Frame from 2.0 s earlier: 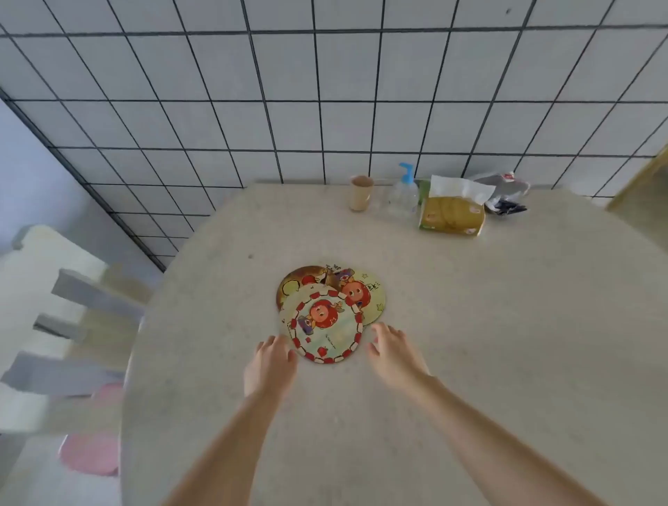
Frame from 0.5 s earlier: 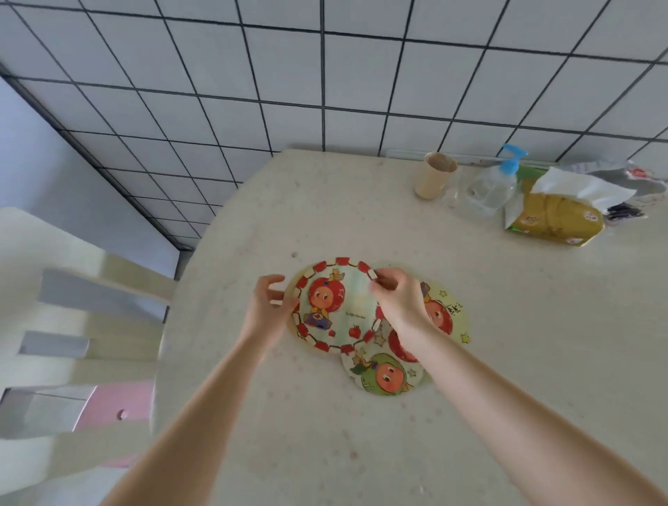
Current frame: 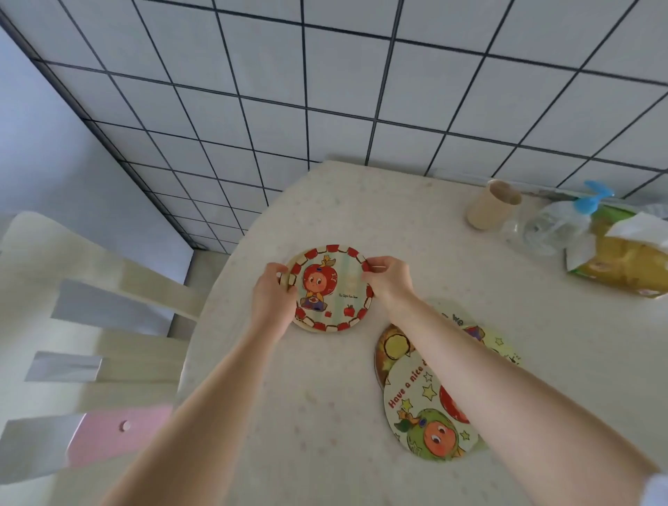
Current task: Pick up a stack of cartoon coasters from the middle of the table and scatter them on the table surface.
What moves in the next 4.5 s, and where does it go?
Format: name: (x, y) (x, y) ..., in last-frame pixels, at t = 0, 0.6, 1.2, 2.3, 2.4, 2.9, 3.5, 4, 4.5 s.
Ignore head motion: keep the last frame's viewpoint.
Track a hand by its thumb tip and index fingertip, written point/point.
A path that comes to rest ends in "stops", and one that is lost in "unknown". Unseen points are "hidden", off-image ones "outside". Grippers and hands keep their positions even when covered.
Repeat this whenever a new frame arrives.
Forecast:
red-and-white rimmed cartoon coaster: (331, 288) (329, 288) (309, 441) stops
"Have a nice day" coaster: (430, 407) (430, 407) (430, 407) (428, 396) (427, 395) (424, 367) (423, 359) (423, 453) outside
brown cartoon coaster: (402, 349) (402, 349) (402, 349) (402, 349) (402, 349) (416, 353) hidden hidden hidden
left hand: (291, 285)/(287, 269) (295, 285)/(291, 274) (262, 431)/(259, 413) (398, 422)/(386, 387) (402, 418)/(384, 383) (386, 372)/(382, 360) (398, 381)/(398, 365) outside/(393, 500) outside
right hand: (362, 271)/(364, 262) (367, 275)/(355, 258) (354, 428)/(349, 413) (484, 412)/(487, 391) (478, 404)/(483, 388) (472, 362)/(469, 360) (476, 358)/(472, 353) (500, 485)/(494, 465) outside

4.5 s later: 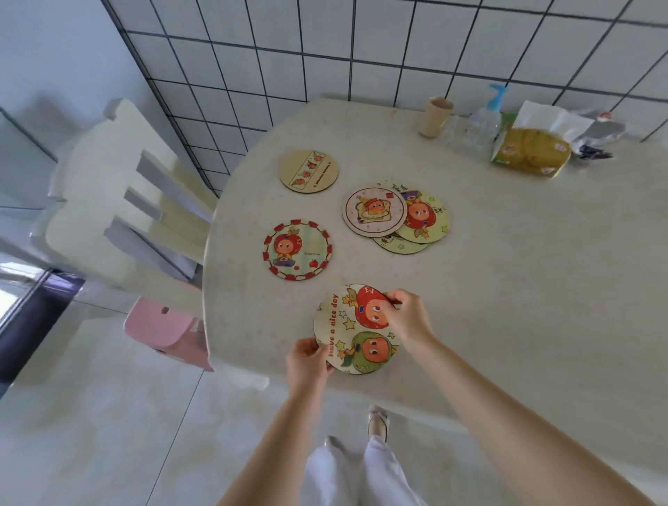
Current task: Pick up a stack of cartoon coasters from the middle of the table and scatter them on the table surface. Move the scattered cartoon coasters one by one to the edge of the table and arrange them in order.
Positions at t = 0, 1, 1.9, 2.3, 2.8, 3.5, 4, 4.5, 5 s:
"Have a nice day" coaster: (358, 329) (488, 366) (479, 368) stops
pink coaster with toast cartoon: (375, 212) (375, 212) (375, 212) (375, 212) (376, 212) (419, 212) (440, 219) (548, 298) (633, 390)
green coaster with red apple character: (422, 216) (422, 216) (422, 216) (422, 216) (422, 216) (430, 224) (437, 231) hidden hidden
left hand: (325, 349)/(326, 345) (453, 355)/(457, 346) (412, 304)/(416, 291) (372, 230)/(370, 218) (352, 208)/(338, 203) (395, 211)/(400, 210) (415, 218)/(418, 219) (514, 300)/(518, 296) (598, 395)/(610, 399)
right hand: (382, 300)/(378, 298) (531, 354)/(530, 345) (511, 293)/(499, 287) (439, 216)/(434, 213) (405, 199)/(403, 197) (441, 199)/(441, 204) (466, 202)/(464, 208) (581, 277)/(579, 278) outside/(664, 380)

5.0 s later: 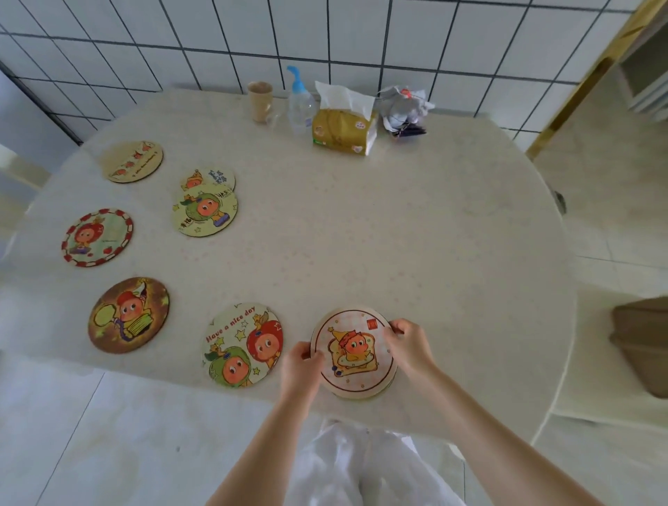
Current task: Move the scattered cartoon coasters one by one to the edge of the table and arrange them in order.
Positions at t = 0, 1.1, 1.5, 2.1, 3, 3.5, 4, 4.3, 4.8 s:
pink coaster with toast cartoon: (354, 351) (438, 370) (466, 386) (458, 389) stops
green coaster with green apple character: (205, 211) (205, 211) (205, 211) (205, 211) (205, 211) (204, 209) (201, 185) (207, 181) (201, 179)
left hand: (318, 357)/(323, 359) (400, 376)/(409, 371) (438, 385)/(443, 379) (404, 352)/(412, 344) (200, 246)/(207, 241) (177, 216)/(169, 213) (172, 194)/(174, 191) (179, 190)/(183, 187) (172, 185)/(174, 180)
right hand: (386, 330)/(384, 340) (478, 356)/(477, 350) (514, 379)/(503, 370) (495, 327)/(487, 320) (264, 214)/(259, 215) (235, 198)/(240, 198) (224, 178)/(222, 180) (228, 174)/(222, 174) (224, 175)/(222, 167)

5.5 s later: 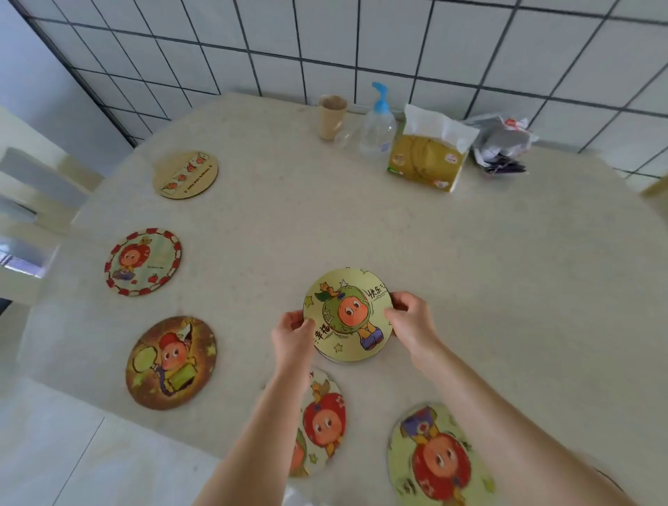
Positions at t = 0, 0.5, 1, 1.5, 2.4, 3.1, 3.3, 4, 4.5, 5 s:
green coaster with green apple character: (348, 315) (519, 455) (589, 473) (658, 433) (645, 376) (633, 277) (624, 269) (615, 270) (618, 266) (608, 268)
left hand: (310, 321)/(311, 312) (468, 467)/(470, 457) (537, 482)/(543, 469) (608, 442)/(611, 431) (612, 406)/(609, 394) (599, 293)/(597, 287) (594, 286)/(590, 278) (595, 295)/(590, 283) (580, 267)/(575, 249) (567, 254)/(566, 241)
right hand: (389, 314)/(377, 301) (572, 452)/(564, 439) (652, 480)/(633, 456) outside outside outside/(653, 241) (660, 244)/(641, 232) (640, 240)/(626, 240) (654, 256)/(656, 253) (648, 277)/(652, 276)

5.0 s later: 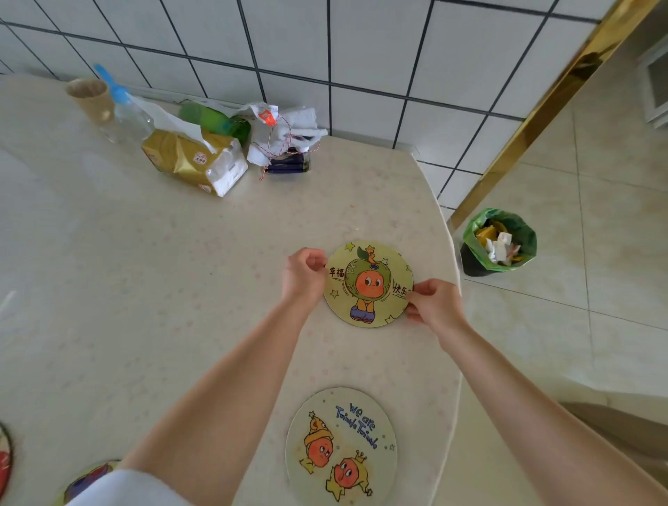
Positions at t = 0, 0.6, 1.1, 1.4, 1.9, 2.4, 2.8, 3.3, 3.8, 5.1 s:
green coaster with red apple character: (89, 483) (89, 483) (89, 483) (89, 483) (89, 483) (89, 483) (89, 483) outside outside outside
pale "Twinkle Twinkle" coaster: (341, 450) (341, 450) (344, 445) (336, 436) (344, 411) stops
left hand: (322, 269)/(325, 254) (313, 370)/(317, 362) (300, 418)/(308, 403) (287, 422)/(291, 412) (283, 411)/(295, 393) (240, 451)/(255, 427) outside outside/(107, 476) (110, 505)/(160, 474) outside
right hand: (407, 295)/(408, 294) (405, 406)/(399, 394) (399, 462)/(401, 440) (387, 435)/(382, 420) (393, 395)/(388, 383) (353, 456)/(341, 445) outside outside outside outside

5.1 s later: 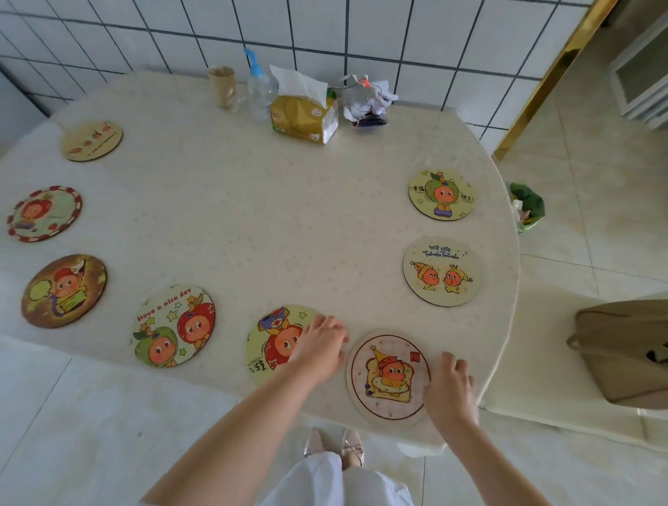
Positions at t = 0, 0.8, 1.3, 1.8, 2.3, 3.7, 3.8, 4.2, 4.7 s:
"Have a nice day" coaster: (173, 326) (173, 326) (173, 326) (173, 326) (173, 326) (169, 324) (168, 324) (154, 316) (166, 324)
green coaster with red apple character: (286, 346) (286, 348) (279, 342) (281, 330) (288, 346) (279, 345) stops
left hand: (343, 347)/(347, 333) (272, 318)/(315, 302) (281, 298)/(288, 299) (246, 326)/(250, 321) (250, 356)/(251, 344) (122, 341)/(130, 329) (123, 339)/(130, 326) (118, 308)/(121, 292) (128, 311)/(138, 296)
right hand: (436, 384)/(443, 360) (309, 394)/(306, 382) (292, 364)/(299, 360) (317, 317)/(318, 306) (315, 316)/(309, 305) (195, 310)/(199, 310) (191, 308)/(195, 312) (178, 309)/(180, 304) (193, 331)/(197, 321)

